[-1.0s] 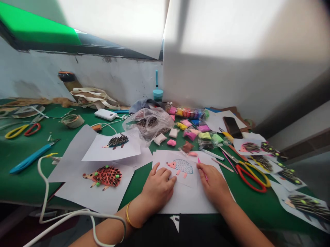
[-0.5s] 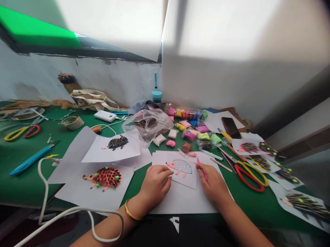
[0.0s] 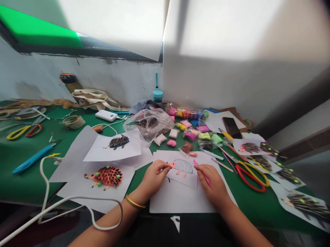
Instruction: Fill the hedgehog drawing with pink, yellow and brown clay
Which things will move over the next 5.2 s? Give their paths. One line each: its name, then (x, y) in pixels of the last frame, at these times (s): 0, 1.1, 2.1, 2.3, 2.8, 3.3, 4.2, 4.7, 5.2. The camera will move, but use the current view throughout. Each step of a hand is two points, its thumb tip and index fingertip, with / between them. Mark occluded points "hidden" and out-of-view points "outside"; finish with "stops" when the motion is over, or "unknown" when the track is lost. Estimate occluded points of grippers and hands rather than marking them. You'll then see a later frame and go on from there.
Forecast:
pink plastic sculpting tool: (202, 172) (197, 178) (197, 183) (198, 183) (200, 186) (203, 187) (201, 188) (197, 181) (190, 179)
left hand: (170, 168)/(172, 169) (178, 175)/(175, 173) (176, 172)/(176, 170) (178, 174)/(176, 174) (180, 175)/(180, 176) (178, 172)/(182, 173) (177, 174)/(184, 175) (171, 176)/(178, 174) (173, 181)/(178, 179)
right hand: (199, 173)/(194, 168) (195, 179)/(189, 175) (196, 181)/(188, 179) (196, 183)/(189, 181) (195, 184)/(192, 188) (197, 184)/(193, 185) (196, 185)/(192, 188) (193, 179)/(190, 181) (188, 179)/(184, 180)

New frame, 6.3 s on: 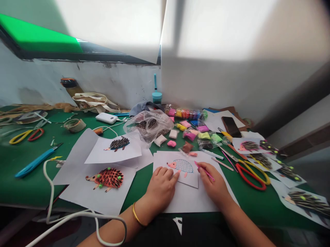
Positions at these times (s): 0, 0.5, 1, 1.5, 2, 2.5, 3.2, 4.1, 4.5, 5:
pink plastic sculpting tool: (204, 172) (203, 165) (196, 152) (199, 166) (200, 165) (194, 167) (184, 170) (179, 174) stops
left hand: (173, 183)/(182, 174) (172, 183)/(178, 166) (166, 175)/(171, 172) (169, 180)/(170, 181) (169, 175)/(170, 168) (167, 179)/(168, 174) (170, 182)/(172, 177) (167, 178)/(172, 176) stops
right hand: (200, 170)/(197, 166) (198, 161)/(193, 156) (193, 149)/(190, 143) (196, 166)/(192, 160) (197, 165)/(194, 159) (177, 177)/(171, 171) (187, 181)/(179, 176) (179, 183)/(172, 177) (180, 182)/(174, 175) (178, 180)/(172, 173)

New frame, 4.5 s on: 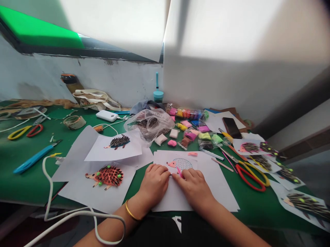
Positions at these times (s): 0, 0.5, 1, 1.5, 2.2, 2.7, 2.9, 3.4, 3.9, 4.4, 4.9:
pink plastic sculpting tool: (179, 172) (179, 171) (178, 168) (185, 182) (180, 181) (186, 181) (196, 176) (194, 175) (194, 175) (202, 176) (196, 178)
left hand: (168, 177)/(172, 175) (168, 177)/(171, 174) (167, 177)/(171, 174) (167, 178)/(172, 175) (167, 178)/(172, 175) (167, 177)/(171, 177) (166, 178)/(171, 175) (174, 171)/(175, 174) stops
right hand: (180, 181)/(174, 174) (178, 179)/(172, 172) (178, 177)/(172, 171) (182, 181)/(179, 179) (180, 179)/(176, 180) (185, 179)/(181, 180) (192, 175)/(189, 174) (190, 173)/(188, 174) (191, 173)/(188, 173) (198, 175)/(193, 170) (193, 178)/(187, 174)

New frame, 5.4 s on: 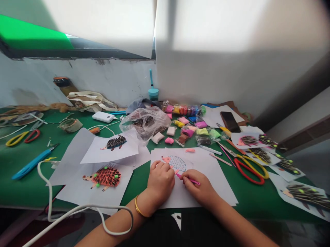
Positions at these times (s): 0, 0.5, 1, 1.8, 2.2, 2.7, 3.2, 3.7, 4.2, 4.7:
pink plastic sculpting tool: (188, 179) (186, 179) (187, 179) (188, 179) (188, 178) (188, 178) (188, 177) (179, 176) (174, 176) (172, 177)
left hand: (173, 172)/(172, 176) (173, 172)/(172, 177) (173, 177)/(176, 175) (172, 179)/(178, 172) (156, 172)/(163, 167) (160, 174)/(165, 170) (158, 173)/(165, 165) (159, 176)/(165, 171) stops
right hand: (184, 178)/(181, 182) (183, 178)/(180, 183) (184, 178)/(180, 182) (185, 177)/(181, 180) (185, 177)/(181, 179) (185, 177)/(181, 179) (185, 177)/(181, 178) (178, 176)/(175, 175) (173, 176)/(170, 176) (172, 176)/(169, 178)

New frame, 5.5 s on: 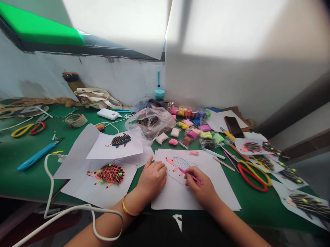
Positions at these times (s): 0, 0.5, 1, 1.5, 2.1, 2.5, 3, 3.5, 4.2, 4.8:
pink plastic sculpting tool: (190, 176) (195, 176) (195, 176) (195, 176) (193, 177) (194, 177) (189, 183) (186, 180) (186, 179) (189, 178)
left hand: (166, 172)/(168, 170) (163, 168)/(164, 170) (167, 178)/(173, 174) (164, 175)/(173, 171) (168, 180)/(176, 176) (167, 176)/(176, 173) (170, 180)/(173, 181) stops
right hand: (187, 175)/(185, 175) (191, 176)/(189, 175) (191, 176)/(189, 175) (192, 176)/(189, 176) (189, 177)/(186, 176) (191, 177)/(187, 175) (187, 183)/(182, 181) (184, 180)/(181, 181) (184, 179)/(181, 180) (188, 177)/(184, 177)

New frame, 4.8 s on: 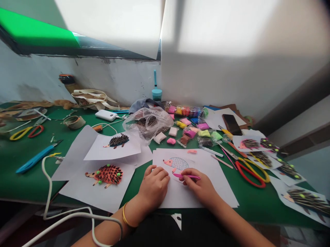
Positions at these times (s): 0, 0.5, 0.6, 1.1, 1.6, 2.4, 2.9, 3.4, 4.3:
pink plastic sculpting tool: (186, 176) (196, 178) (195, 177) (194, 176) (192, 182) (191, 183) (202, 172) (211, 162) (211, 162)
left hand: (167, 180)/(172, 180) (175, 187)/(178, 185) (175, 187)/(178, 186) (175, 187)/(178, 186) (175, 187)/(176, 188) (176, 187)/(181, 178) (175, 186)/(183, 174) (172, 186)/(178, 183) (176, 168)/(182, 167)
right hand: (185, 176)/(182, 176) (193, 177)/(191, 179) (191, 177)/(190, 179) (191, 174)/(188, 174) (189, 182)/(186, 181) (189, 182)/(185, 181) (205, 173)/(198, 167) (200, 178)/(190, 172) (194, 151)/(193, 151)

